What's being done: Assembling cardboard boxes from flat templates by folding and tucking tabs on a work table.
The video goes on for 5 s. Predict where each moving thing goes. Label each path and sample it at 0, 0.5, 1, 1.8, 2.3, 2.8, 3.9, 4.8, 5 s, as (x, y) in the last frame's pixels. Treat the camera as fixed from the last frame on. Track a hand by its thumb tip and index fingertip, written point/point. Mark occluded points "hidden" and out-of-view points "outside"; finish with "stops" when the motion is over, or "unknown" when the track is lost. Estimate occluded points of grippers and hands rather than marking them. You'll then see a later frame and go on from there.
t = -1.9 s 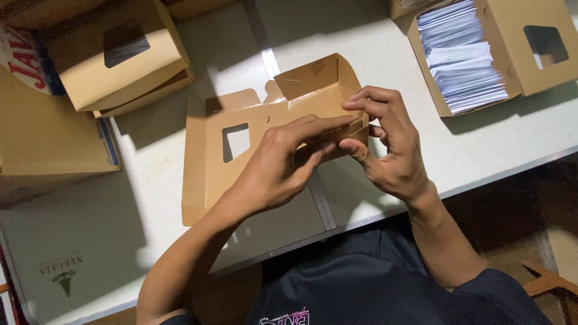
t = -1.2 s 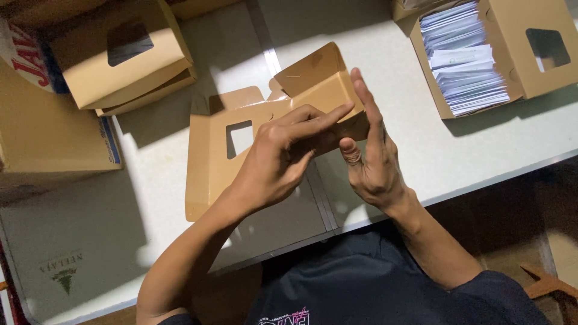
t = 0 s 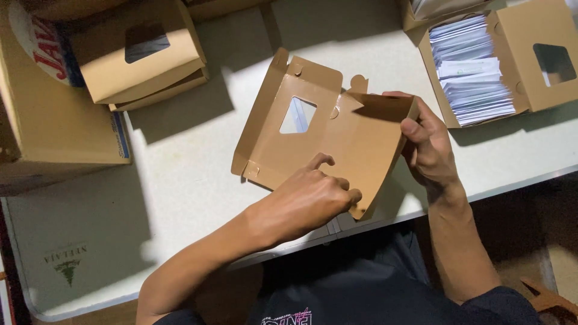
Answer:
brown cardboard box with window lid: (327, 134) (322, 120) (340, 137) (326, 142) (321, 138) (318, 147) (306, 142) (378, 83) (354, 78)
left hand: (340, 200)/(347, 203) (340, 129)/(346, 135) (348, 167)/(344, 179) (346, 147)/(340, 167) (342, 142)/(332, 167) (348, 149)/(334, 171) (345, 140)/(327, 160) (343, 146)/(329, 96) (332, 120)/(310, 84)
right hand: (407, 122)/(388, 95) (363, 197)/(385, 135) (387, 152)/(407, 119) (380, 160)/(366, 158) (378, 166)/(382, 153) (382, 180)/(380, 162) (358, 172)/(356, 150) (485, 99)/(400, 93) (446, 102)/(364, 103)

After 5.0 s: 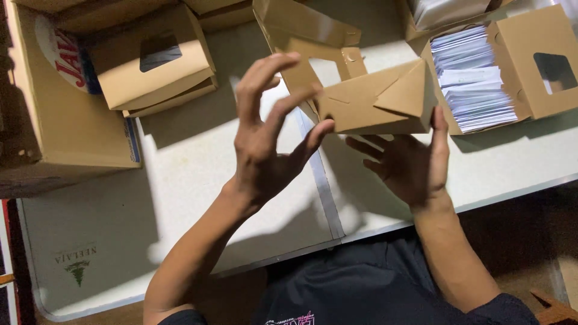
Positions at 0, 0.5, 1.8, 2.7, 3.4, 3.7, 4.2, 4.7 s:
brown cardboard box with window lid: (357, 86) (334, 91) (315, 105) (316, 106) (321, 101) (321, 100) (325, 99) (326, 100)
left hand: (336, 126)/(315, 91) (303, 100)/(296, 75) (303, 142)/(303, 128) (306, 150)/(309, 138) (309, 141)/(324, 119) (320, 140)/(314, 110) (319, 142)/(298, 89) (318, 131)/(300, 78)
right hand: (446, 108)/(366, 109) (399, 121)/(375, 119) (324, 111)/(317, 110) (332, 100)/(327, 103) (331, 95)/(333, 84) (330, 103)/(330, 97) (326, 118)/(329, 111) (331, 114)/(334, 111)

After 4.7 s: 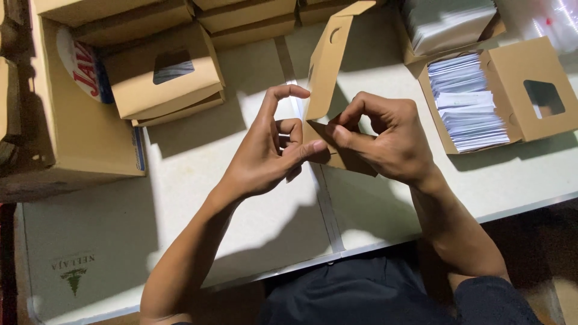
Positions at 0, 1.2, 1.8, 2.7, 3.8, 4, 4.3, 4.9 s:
brown cardboard box with window lid: (332, 117) (300, 169) (305, 181) (253, 167) (259, 182) (258, 175) (263, 172) (305, 161)
left hand: (324, 146)/(309, 96) (240, 161)/(236, 137) (329, 207)/(314, 184) (310, 165)/(308, 154) (307, 173)/(314, 164) (307, 171)/(311, 164) (322, 184)/(316, 180) (226, 166)/(162, 134)
right hand: (336, 130)/(339, 128) (381, 158)/(395, 118) (366, 157)/(369, 135) (328, 168)/(325, 146) (321, 176)/(319, 164) (323, 182)/(314, 164) (334, 182)/(327, 170) (369, 161)/(371, 123)

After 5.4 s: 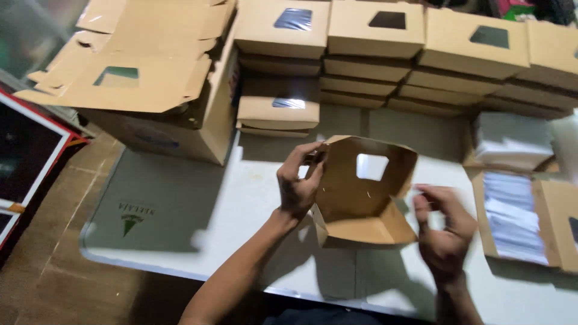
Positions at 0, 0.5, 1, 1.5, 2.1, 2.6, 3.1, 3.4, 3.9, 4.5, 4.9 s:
brown cardboard box with window lid: (366, 194) (382, 177) (385, 180) (386, 182) (380, 182) (394, 190) (369, 194) (374, 200) (352, 206) (367, 205) (378, 206)
left hand: (325, 160)/(319, 145) (337, 170)/(340, 159) (344, 180)/(346, 167) (345, 181)/(343, 168) (343, 183)/(339, 170) (336, 172)/(337, 157) (328, 157)/(327, 150) (335, 161)/(332, 154) (320, 156)/(318, 148) (333, 160)/(328, 150) (337, 162)/(338, 150)
right hand: (413, 193)/(418, 180) (375, 159)/(365, 161) (362, 174)/(360, 170) (359, 175)/(359, 171) (350, 182)/(353, 171) (338, 193)/(350, 166) (426, 223)/(417, 205) (416, 214)/(435, 178) (400, 226)/(393, 197) (414, 218)/(417, 197) (428, 212)/(433, 185)

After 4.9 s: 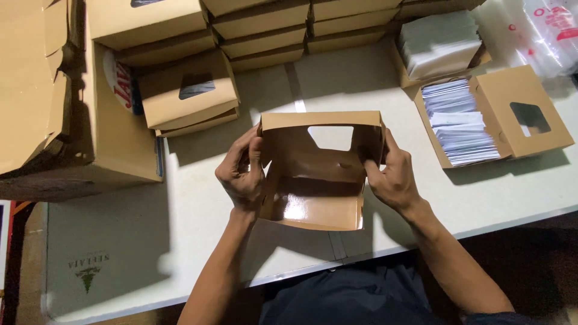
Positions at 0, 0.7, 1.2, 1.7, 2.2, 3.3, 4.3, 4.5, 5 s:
brown cardboard box with window lid: (318, 170) (318, 174) (311, 176) (302, 180) (311, 176) (320, 151) (324, 160) stops
white paper napkin: hidden hidden hidden hidden hidden (433, 62) (385, 141) (325, 189) (320, 185)
left hand: (260, 141)/(256, 128) (253, 138)/(255, 124) (255, 140)/(254, 130) (252, 141)/(250, 132) (253, 141)/(248, 132) (281, 146)/(276, 133) (275, 159)/(277, 141) (276, 163)/(281, 144) (277, 164)/(282, 143)
right hand: (369, 157)/(366, 127) (370, 161)/(362, 129) (364, 168)/(357, 145) (355, 178)/(352, 154) (354, 166)/(355, 136) (424, 70)/(428, 66) (396, 117)/(397, 110) (326, 187)/(301, 179) (334, 187)/(324, 177)

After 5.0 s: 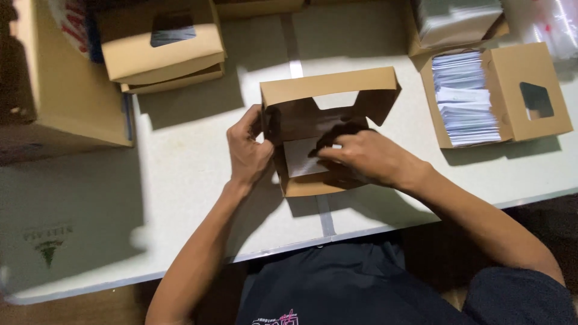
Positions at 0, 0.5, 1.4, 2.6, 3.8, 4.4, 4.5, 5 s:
brown cardboard box with window lid: (327, 129) (325, 129) (330, 132) (321, 129) (323, 87) (350, 101) stops
white paper napkin: (312, 157) (316, 154) (316, 154) (316, 154) (300, 115) (341, 122) (343, 128) hidden
slim white paper packet: hidden hidden (491, 129) (334, 168) (330, 119) hidden hidden hidden
left hand: (269, 132)/(276, 109) (279, 131)/(282, 106) (283, 131)/(289, 119) (267, 130)/(267, 98) (279, 133)/(265, 95) (297, 155)/(281, 117) (307, 158)/(297, 120) (323, 168)/(315, 125)
right hand: (331, 161)/(320, 150) (464, 123)/(458, 120) (492, 126)/(495, 118) (353, 171)/(346, 157) (371, 103)/(370, 77) (398, 109)/(372, 87) (403, 107)/(377, 84) (390, 107)/(368, 93)

